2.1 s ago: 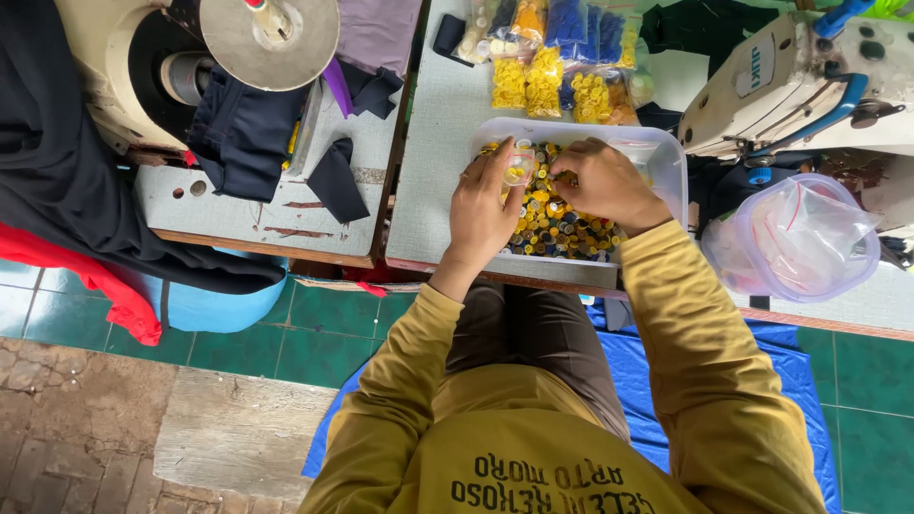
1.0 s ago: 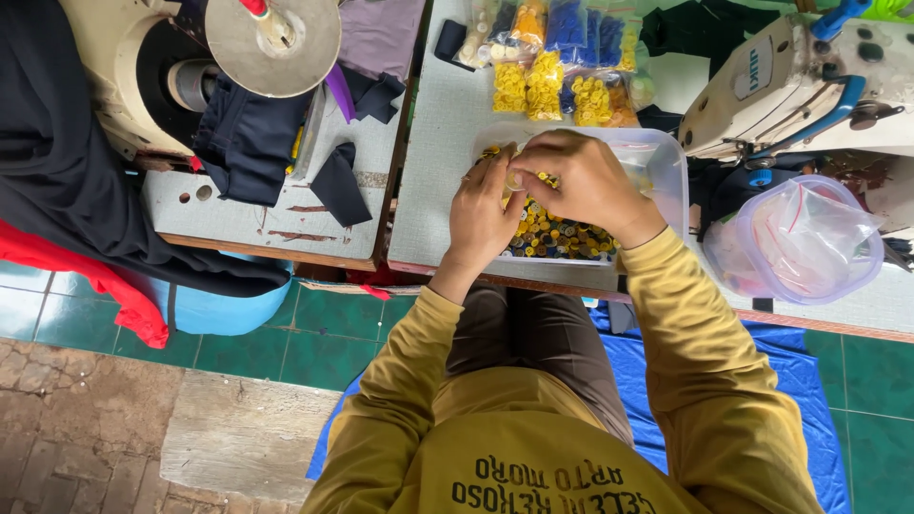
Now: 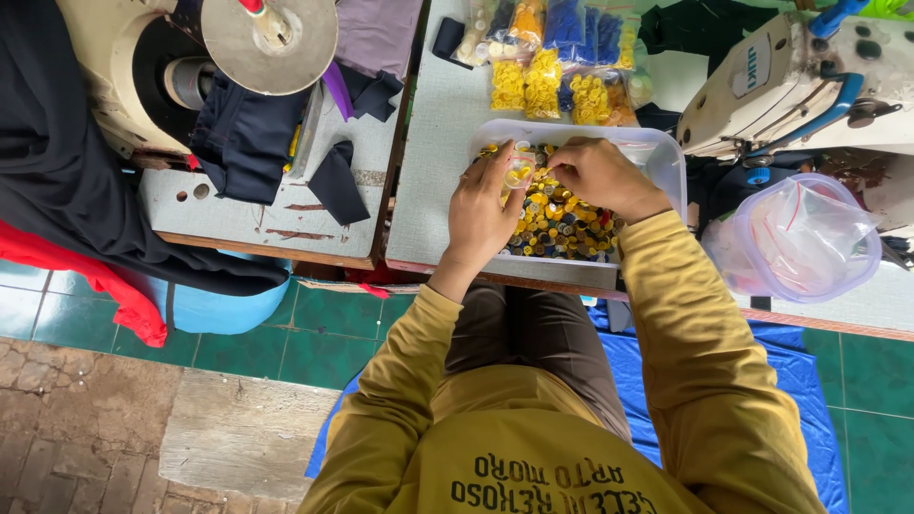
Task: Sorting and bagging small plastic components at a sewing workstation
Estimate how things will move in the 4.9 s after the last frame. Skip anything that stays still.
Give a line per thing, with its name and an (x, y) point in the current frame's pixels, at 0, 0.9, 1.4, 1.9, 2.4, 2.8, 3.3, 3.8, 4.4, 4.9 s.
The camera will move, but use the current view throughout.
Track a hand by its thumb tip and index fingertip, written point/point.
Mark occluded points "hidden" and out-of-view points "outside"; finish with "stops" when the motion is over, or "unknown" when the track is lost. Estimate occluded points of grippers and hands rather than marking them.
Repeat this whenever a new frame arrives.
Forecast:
right hand: (552, 171)/(546, 168) (550, 157)/(546, 150) (551, 157)/(538, 155) (543, 179)/(536, 176) (538, 191)/(526, 189) (555, 164)/(548, 161) (559, 171)/(552, 172) (553, 151)/(549, 148) (552, 161)/(539, 153) (558, 162)/(549, 159)

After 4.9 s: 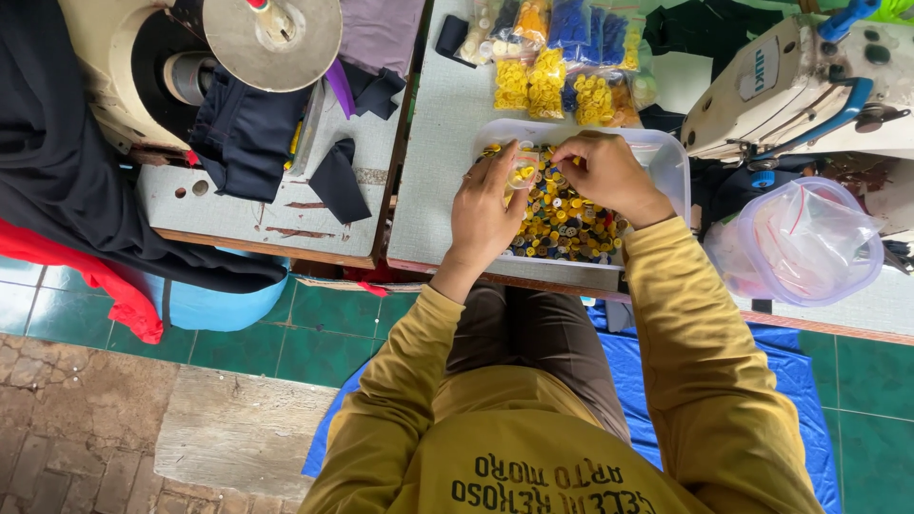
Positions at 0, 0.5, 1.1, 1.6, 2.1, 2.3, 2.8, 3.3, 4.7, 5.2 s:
right hand: (561, 163)/(552, 160) (557, 176)/(546, 176) (570, 185)/(566, 179) (557, 194)/(551, 192) (561, 198)/(549, 204) (561, 211)/(554, 210) (541, 164)/(534, 158) (616, 175)/(605, 164) (599, 175)/(584, 168) (571, 150)/(560, 144)

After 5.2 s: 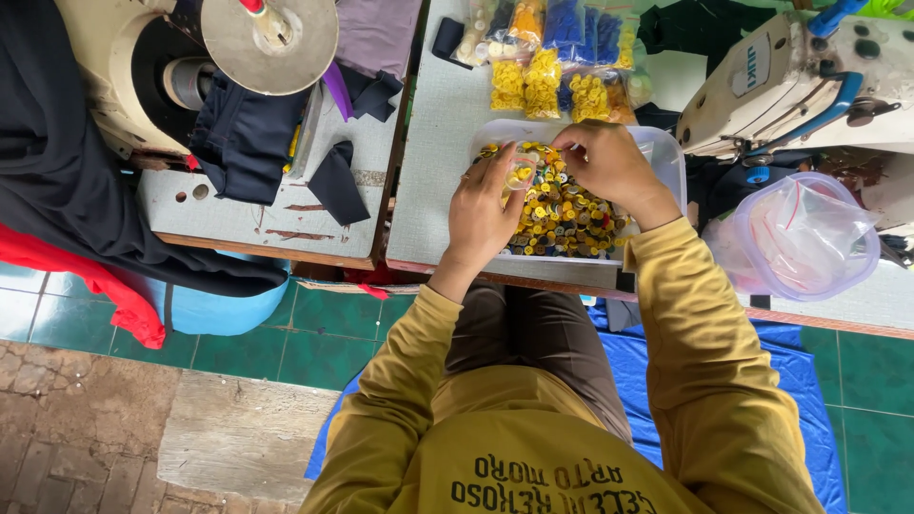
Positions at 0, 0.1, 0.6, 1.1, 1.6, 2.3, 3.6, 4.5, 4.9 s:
small clear zip bag of yellow buttons: (521, 171) (520, 172) (521, 173) (521, 171) (521, 174) (523, 175) (536, 185) (540, 186) (541, 198)
left hand: (519, 184)/(513, 144) (519, 183)/(513, 144) (518, 186)/(513, 145) (520, 185)/(514, 144) (523, 184)/(515, 145) (539, 196)/(512, 134) (555, 204)/(548, 176) (534, 173)/(540, 165) (535, 183)/(537, 178)
right hand: (566, 150)/(556, 144) (568, 155)/(558, 150) (555, 174)/(553, 170) (559, 175)/(550, 172) (541, 160)/(526, 157) (543, 167)/(536, 169) (540, 191)/(549, 172) (561, 176)/(563, 161) (551, 185)/(556, 174)

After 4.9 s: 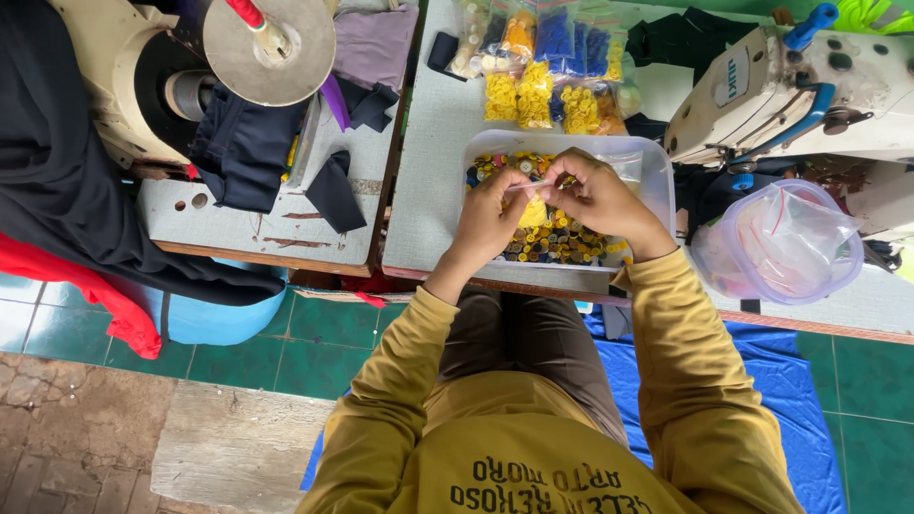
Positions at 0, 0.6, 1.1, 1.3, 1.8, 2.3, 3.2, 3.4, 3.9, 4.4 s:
small clear zip bag of yellow buttons: (533, 206) (538, 207) (537, 202) (534, 192) (531, 181) (611, 43) (596, 34) (602, 29) stops
left hand: (528, 191)/(530, 187) (527, 191)/(527, 189) (533, 191)/(528, 188) (518, 181)/(519, 182) (517, 167)/(515, 171) (536, 178)/(538, 164) (542, 194)/(546, 177) (543, 183)/(540, 168) (544, 188)/(543, 172) (540, 192)/(541, 178)
right hand: (543, 193)/(548, 182) (545, 191)/(543, 184) (540, 186)/(540, 182) (538, 200)/(535, 170) (546, 214)/(540, 193) (607, 66)/(632, 41) (598, 53)/(629, 15) (568, 127)/(578, 91) (759, 179)/(752, 173) (810, 195)/(796, 195)

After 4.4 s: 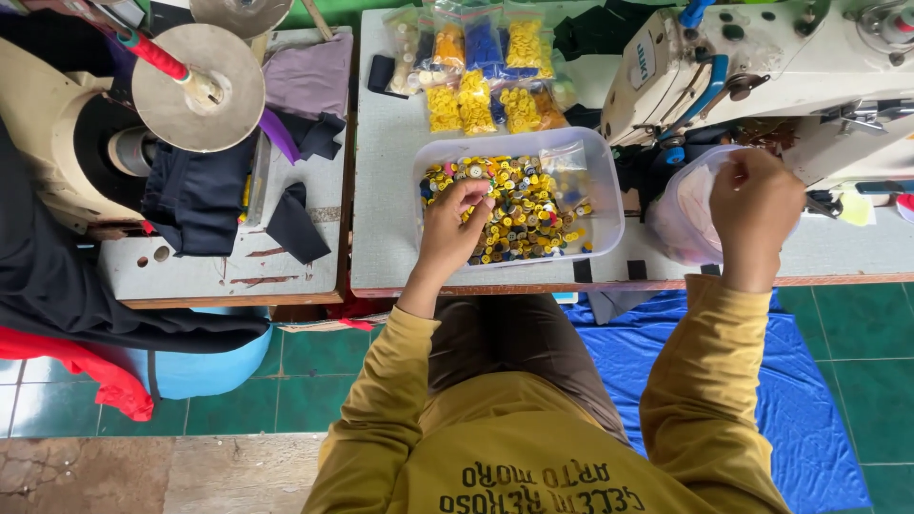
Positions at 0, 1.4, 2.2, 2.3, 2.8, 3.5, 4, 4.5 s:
small clear zip bag, nearly empty: hidden (484, 205) (482, 213) (481, 212) (479, 204) (473, 184) stops
left hand: (490, 202)/(490, 188) (505, 222)/(489, 171) (506, 225)/(496, 179) (510, 233)/(500, 181) (505, 218)/(484, 169) (482, 202)/(468, 164) (490, 205)/(477, 163) (486, 205)/(477, 166)
right hand: (741, 166)/(728, 168) (505, 189)/(490, 191) (482, 198)/(487, 215) (495, 203)/(493, 209) (483, 192)/(475, 182) (538, 181)/(535, 179) (526, 172)/(522, 158) (531, 155)/(524, 157)

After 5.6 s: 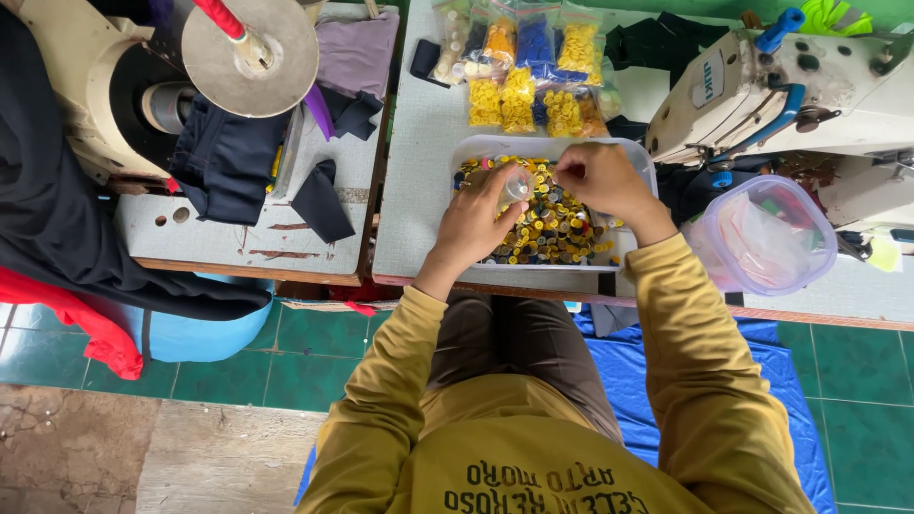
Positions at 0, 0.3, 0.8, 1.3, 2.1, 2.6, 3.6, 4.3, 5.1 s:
small clear zip bag, nearly empty: (516, 187) (511, 190) (510, 179) stops
left hand: (523, 205)/(517, 165) (519, 204)/(514, 165) (516, 196)/(506, 160) (517, 198)/(504, 160) (519, 201)/(507, 163) (511, 190)/(499, 153) (513, 187)/(497, 149) (515, 190)/(500, 152) (519, 192)/(503, 156)
right hand: (555, 175)/(556, 170) (525, 174)/(515, 171) (532, 195)/(525, 196) (526, 198)/(522, 194) (543, 164)/(540, 160) (524, 197)/(510, 198) (503, 207)/(507, 202) (534, 203)/(531, 201) (549, 192)/(533, 194)

